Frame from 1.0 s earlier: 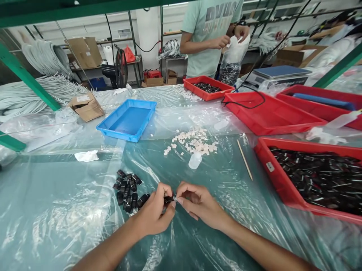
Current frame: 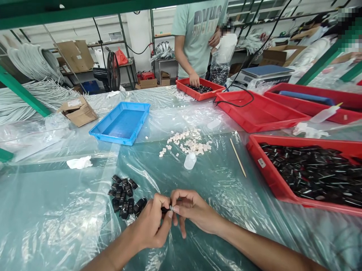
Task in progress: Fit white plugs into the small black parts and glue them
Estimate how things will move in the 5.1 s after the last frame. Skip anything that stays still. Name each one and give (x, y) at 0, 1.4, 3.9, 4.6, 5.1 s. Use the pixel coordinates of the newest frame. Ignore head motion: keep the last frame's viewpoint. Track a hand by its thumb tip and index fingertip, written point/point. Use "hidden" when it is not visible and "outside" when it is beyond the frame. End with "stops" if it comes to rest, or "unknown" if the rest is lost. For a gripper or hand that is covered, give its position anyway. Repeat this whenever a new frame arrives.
translucent glue bottle: (190, 161) (190, 161) (189, 157) (183, 171) (179, 181)
small black plastic part: (166, 210) (166, 215) (166, 187) (161, 182) (157, 182)
left hand: (170, 213)/(167, 212) (168, 218)/(171, 221) (172, 191)/(170, 189) (164, 184)/(160, 182) (160, 184)/(162, 180)
right hand: (173, 209)/(174, 211) (172, 213)/(174, 211) (189, 163)/(188, 154) (184, 179)/(180, 165) (184, 186)/(173, 174)

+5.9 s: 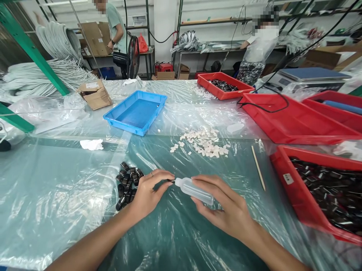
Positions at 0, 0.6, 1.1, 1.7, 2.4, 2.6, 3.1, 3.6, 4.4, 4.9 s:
translucent glue bottle: (195, 190) (197, 194) (198, 191) (206, 177) (197, 198) (198, 199) (196, 202) (198, 167) (192, 169) (192, 169)
small black plastic part: (171, 181) (172, 182) (173, 183) (171, 179) (171, 184) (172, 185) (170, 185) (174, 186) (177, 192) (176, 195)
small white plug: hidden hidden hidden hidden hidden hidden hidden hidden (215, 152) (184, 195)
left hand: (172, 183)/(177, 180) (173, 184)/(177, 181) (173, 184)/(178, 182) (174, 181)/(178, 179) (173, 184)/(175, 185) (174, 185)/(177, 186) (175, 186)/(177, 187) (176, 189)/(176, 187) (178, 196)/(180, 194) (183, 199)/(183, 201)
right hand: (198, 195)/(190, 180) (198, 199)/(191, 181) (200, 195)/(192, 180) (205, 180)/(204, 171) (198, 202)/(191, 190) (198, 202)/(192, 192) (196, 204)/(189, 197) (198, 172)/(197, 163) (215, 151)/(215, 153) (189, 200)/(184, 198)

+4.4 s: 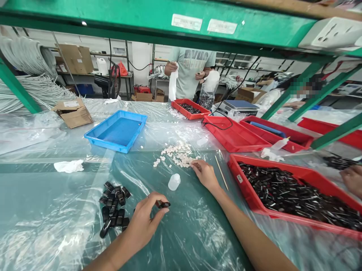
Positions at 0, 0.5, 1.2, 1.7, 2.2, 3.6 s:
small black plastic part: (163, 204) (164, 208) (161, 207) (158, 215) (158, 212) (169, 212)
small white plug: (191, 164) (170, 205) hidden hidden hidden hidden
left hand: (165, 208)/(166, 206) (169, 210)/(170, 212) (169, 207)/(168, 212) (168, 219)/(165, 214) (169, 213)/(161, 213) (170, 219)/(170, 222)
right hand: (191, 163)/(191, 165) (175, 209)/(170, 207) (182, 195)/(175, 195) (201, 149)/(204, 150) (202, 138)/(204, 143) (173, 209)/(174, 215)

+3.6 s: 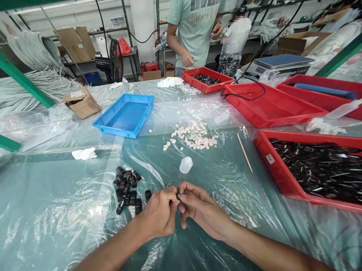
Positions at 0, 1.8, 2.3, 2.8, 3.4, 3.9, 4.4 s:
translucent glue bottle: (186, 165) (186, 165) (186, 165) (186, 165) (186, 165) (186, 165) (185, 174)
small black plastic part: (177, 196) hidden (128, 103) stops
small black plastic part: (148, 196) (148, 196) (148, 196) (148, 196) (148, 196) (160, 193) (160, 176)
left hand: (178, 204)/(178, 207) (145, 144)/(142, 146) (129, 104)/(123, 100) (134, 124)/(134, 130) (150, 170)/(146, 175) (157, 193)/(160, 195) (161, 176)/(164, 182)
right hand: (180, 195)/(182, 200) (208, 143)/(208, 143) (226, 139)/(218, 143) (222, 138)/(215, 141) (199, 159)/(193, 154) (187, 170)/(187, 163) (186, 181)/(183, 171)

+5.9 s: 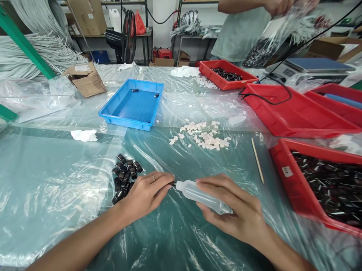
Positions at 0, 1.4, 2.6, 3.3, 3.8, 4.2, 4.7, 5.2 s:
translucent glue bottle: (201, 195) (201, 190) (202, 197) (195, 165) stops
small black plastic part: (172, 184) (169, 183) (171, 188) (172, 186) (174, 190) (175, 194) (177, 199) (175, 201)
small white plug: hidden hidden hidden hidden (217, 145) (191, 186) (185, 195) (183, 196)
left hand: (171, 186)/(179, 180) (174, 186)/(175, 182) (174, 188)/(175, 189) (173, 187)/(171, 186) (178, 191)/(176, 192) (180, 196)/(177, 195) (182, 202)/(177, 203) (183, 201)/(177, 204)
right hand: (202, 200)/(198, 187) (201, 196)/(197, 182) (203, 205)/(194, 189) (192, 173)/(194, 159) (216, 143)/(218, 147) (196, 187)/(194, 184) (186, 200)/(187, 199) (187, 202)/(185, 200)

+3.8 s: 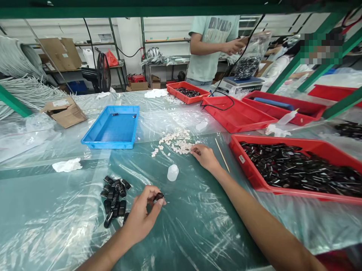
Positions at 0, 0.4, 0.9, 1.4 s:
small black plastic part: (159, 197) (160, 200) (162, 204) (161, 206)
small white plug: (191, 151) (171, 189) (166, 198) (165, 199)
left hand: (162, 197)/(162, 199) (164, 201)/(163, 201) (167, 205)/(164, 208) (167, 205)/(164, 210)
right hand: (189, 150)/(192, 152) (174, 188)/(173, 187) (168, 202)/(167, 201) (170, 204)/(166, 202)

